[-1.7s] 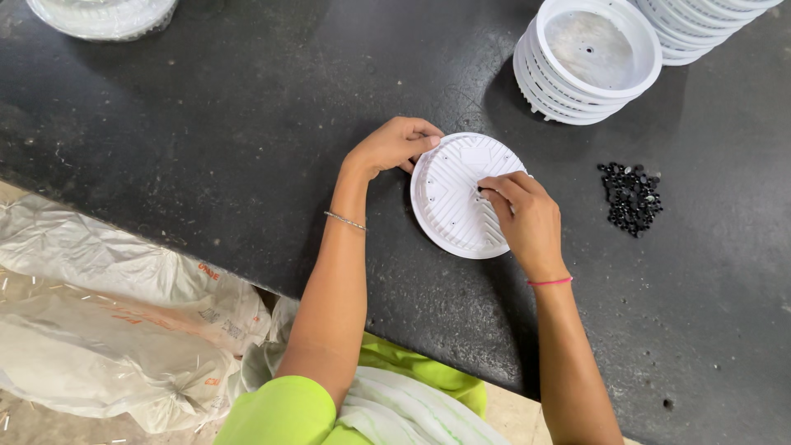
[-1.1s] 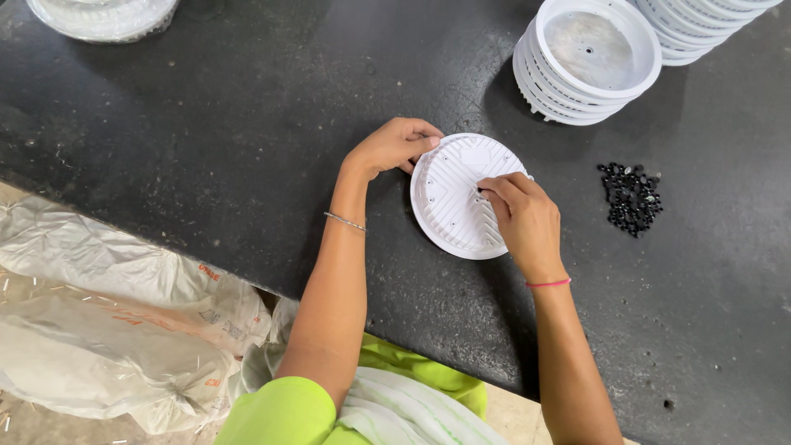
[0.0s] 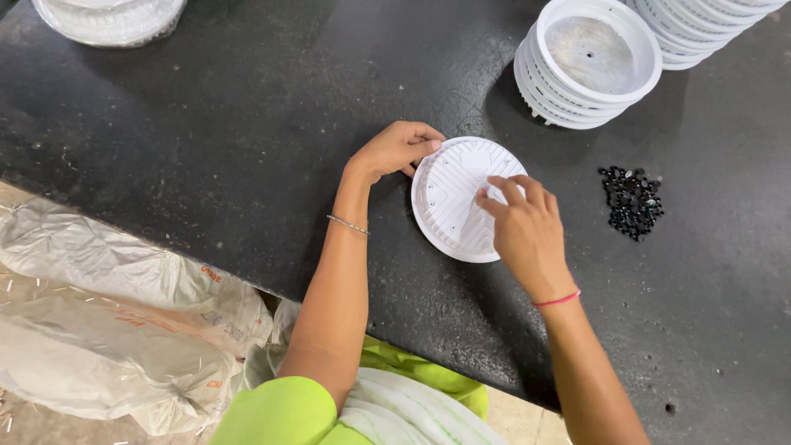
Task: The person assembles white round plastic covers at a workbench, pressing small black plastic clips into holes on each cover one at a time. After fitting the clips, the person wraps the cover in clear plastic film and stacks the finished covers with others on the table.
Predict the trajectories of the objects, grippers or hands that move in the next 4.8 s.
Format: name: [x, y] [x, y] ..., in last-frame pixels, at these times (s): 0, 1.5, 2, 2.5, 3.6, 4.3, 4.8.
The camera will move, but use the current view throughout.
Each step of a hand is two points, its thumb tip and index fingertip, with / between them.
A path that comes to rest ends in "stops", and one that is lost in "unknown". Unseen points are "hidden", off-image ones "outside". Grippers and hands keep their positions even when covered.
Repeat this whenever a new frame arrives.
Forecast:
white round plastic cover: [472, 199] outside outside [602, 85] stops
white round plastic cover: hidden outside outside outside outside [98, 22] [205, 151]
clear plastic bag: hidden outside outside outside outside [101, 26] [207, 153]
plastic-wrapped pack of white covers: hidden outside outside outside [65, 47] [145, 66] [245, 175]
plastic-wrapped pack of white covers: [110, 19] [110, 19] [110, 19] [110, 19] [117, 74] [162, 87] [249, 181]
small black plastic clip: hidden [465, 15] [565, 72] [596, 90] stops
left hand: [438, 144]/[443, 144] [324, 90]/[336, 79] [303, 82]/[316, 74] [325, 103]/[336, 93] [44, 102]/[11, 115] [149, 114]/[72, 118] [250, 253]/[180, 244]
right hand: [505, 215]/[480, 196] [523, 57]/[540, 26] [551, 44]/[543, 27] [515, 141]/[525, 96] [541, 286]/[536, 281] [541, 267]/[537, 259] [562, 313]/[557, 306]

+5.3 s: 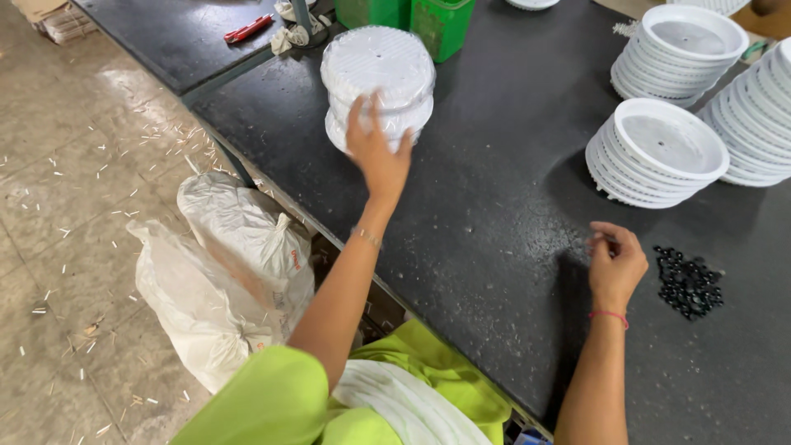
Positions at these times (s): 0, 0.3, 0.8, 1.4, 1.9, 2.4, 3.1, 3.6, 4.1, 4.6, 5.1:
white round plastic cover: [377, 68] [383, 85] [373, 110] [502, 177] [551, 235] [537, 248] [525, 233] [507, 244] [516, 247] [525, 276] [511, 272]
white round plastic cover: hidden hidden hidden hidden [563, 242] [554, 257] [552, 245] [524, 267] [548, 262] hidden hidden
clear plastic bag: [377, 70] [383, 87] [374, 112] [501, 181] [552, 243] [543, 255] [540, 239] [514, 253] [543, 235] [547, 272] [530, 274]
left hand: [409, 132]/[378, 94] [424, 105]/[422, 106] [358, 109]/[313, 118] [486, 183]/[467, 146] [566, 247]/[574, 199] [569, 235]/[570, 224] [516, 181]/[517, 181] [558, 225]/[547, 214] [550, 167]/[539, 172] [609, 233]/[599, 228] [475, 212]/[467, 210]
right hand: [604, 238]/[597, 227] [613, 251]/[605, 240] [610, 241]/[602, 231] [568, 221]/[577, 200] [568, 241]/[583, 209] [570, 244]/[577, 235] [591, 232]/[594, 234] [563, 232]/[561, 223] [646, 236]/[644, 241] [573, 260]/[591, 240] [582, 270]/[585, 271]

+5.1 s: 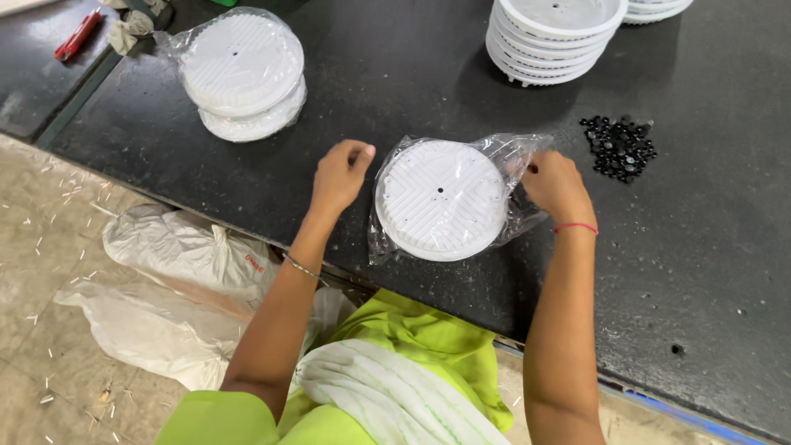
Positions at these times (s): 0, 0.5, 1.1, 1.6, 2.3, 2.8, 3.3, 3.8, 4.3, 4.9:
white round plastic cover: [440, 199] [431, 194] [484, 133] [484, 129] [474, 123] [457, 131] [437, 125] [441, 120] [434, 108] [422, 111]
clear plastic bag: [457, 195] [446, 186] [374, 180] [366, 178] hidden hidden hidden hidden hidden hidden
left hand: [371, 146]/[366, 147] [380, 143]/[385, 161] [336, 141]/[320, 124] [345, 179]/[340, 164] [133, 285]/[128, 285] [195, 318]/[198, 327] [196, 297]/[192, 290] [291, 106]/[306, 100] [401, 63]/[408, 64] [391, 66]/[396, 65]
right hand: [512, 169]/[518, 168] [482, 144]/[481, 153] [550, 118]/[547, 136] [544, 120]/[545, 138] [528, 111]/[530, 128] [513, 123]/[514, 137] [489, 131]/[496, 132] [497, 125]/[498, 120] [485, 119]/[489, 111] [479, 86]/[482, 86]

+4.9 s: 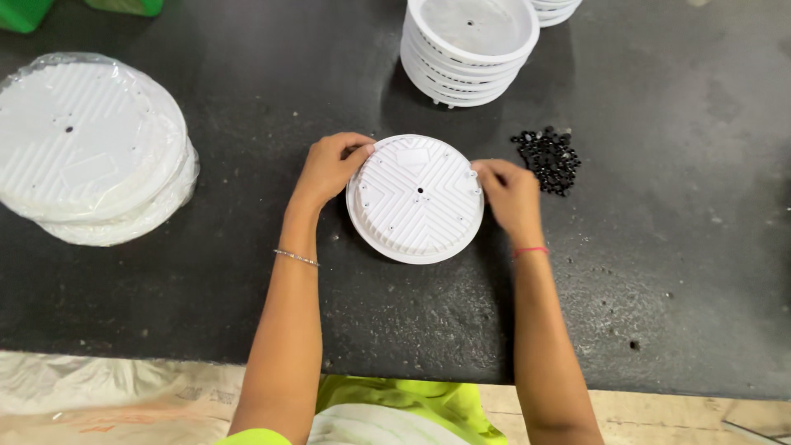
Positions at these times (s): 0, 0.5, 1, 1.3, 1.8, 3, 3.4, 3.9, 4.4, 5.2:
white round plastic cover: [415, 198] [408, 193] [410, 188] [408, 186] [404, 182] [403, 180] [403, 181] [424, 192] [502, 127] [441, 14]
small black plastic clip: hidden hidden hidden hidden [420, 169] [412, 172] [422, 177] [433, 183] [501, 131] [443, 21]
left hand: [369, 151]/[371, 145] [360, 147]/[365, 137] [352, 145]/[359, 129] [348, 146]/[356, 131] [344, 142]/[352, 129] [343, 143]/[352, 129] [344, 143]/[351, 129] [350, 139]/[356, 155] [313, 106]/[315, 104] [307, 102]/[314, 105]
right hand: [484, 167]/[484, 163] [518, 168]/[525, 161] [511, 163]/[519, 155] [505, 163]/[513, 155] [398, 173]/[394, 161] [390, 171]/[399, 157] [391, 171]/[403, 155] [473, 188]/[462, 190] [527, 154]/[523, 145] [423, 52]/[418, 42]

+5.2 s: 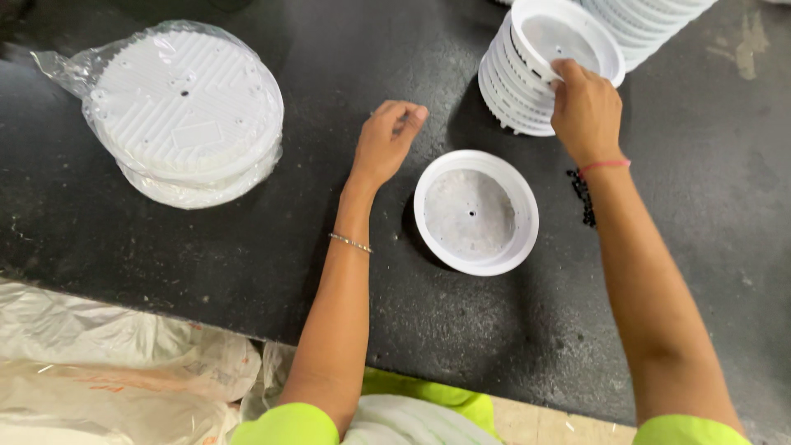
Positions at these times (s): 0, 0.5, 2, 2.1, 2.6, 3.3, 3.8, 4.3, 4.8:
white round plastic cover: [476, 213] [476, 213] [568, 205] [553, 214] [526, 222] [516, 218] [510, 211] [501, 206] [498, 207]
left hand: [423, 111]/[421, 115] [422, 145]/[433, 136] [451, 170]/[455, 164] [453, 172]/[452, 172] [457, 182]/[449, 178] [455, 181]/[449, 178] [460, 175]/[451, 171] stops
right hand: [557, 81]/[555, 69] [560, 198]/[549, 176] [555, 213]/[547, 208] [545, 214]/[535, 210] [601, 204]/[606, 198] [585, 201]/[592, 200] [574, 193]/[581, 188] [504, 204]/[502, 192] [502, 208]/[501, 194]

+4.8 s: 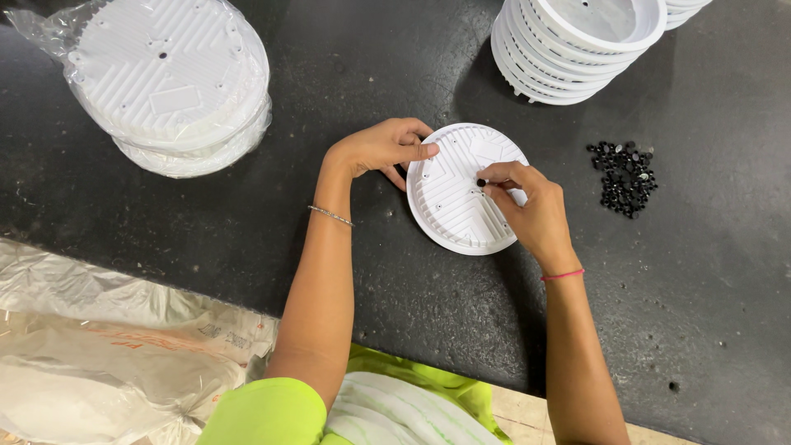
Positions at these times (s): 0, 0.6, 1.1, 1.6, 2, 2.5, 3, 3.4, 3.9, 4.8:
white round plastic cover: [470, 189] [470, 190] [468, 191] [472, 195] [521, 209] [763, 45] [714, 58] [711, 70] [678, 67] [678, 67]
plastic-wrapped pack of white covers: [168, 69] [168, 69] [168, 69] [168, 69] [168, 69] [168, 69] [168, 69] [168, 69] [168, 69] [272, 71]
small black plastic clip: [481, 183] [480, 184] [476, 186] [483, 190] [529, 220] [580, 179] [643, 127] [705, 76] [670, 73] [670, 73]
left hand: [438, 148]/[432, 142] [437, 148]/[432, 142] [436, 149]/[433, 144] [447, 146]/[444, 150] [518, 196]/[522, 179] [769, 93]/outside [754, 103]/[784, 98] [756, 127]/outside [627, 140]/[676, 80] [323, 164]/[201, 142]
right hand: [487, 190]/[485, 173] [499, 200]/[485, 183] [519, 205]/[483, 189] [527, 208]/[499, 191] [635, 202]/[624, 188] [609, 221]/[598, 213] [625, 213]/[612, 207] [621, 213]/[608, 205] [613, 204]/[603, 197] [553, 220]/[542, 212]

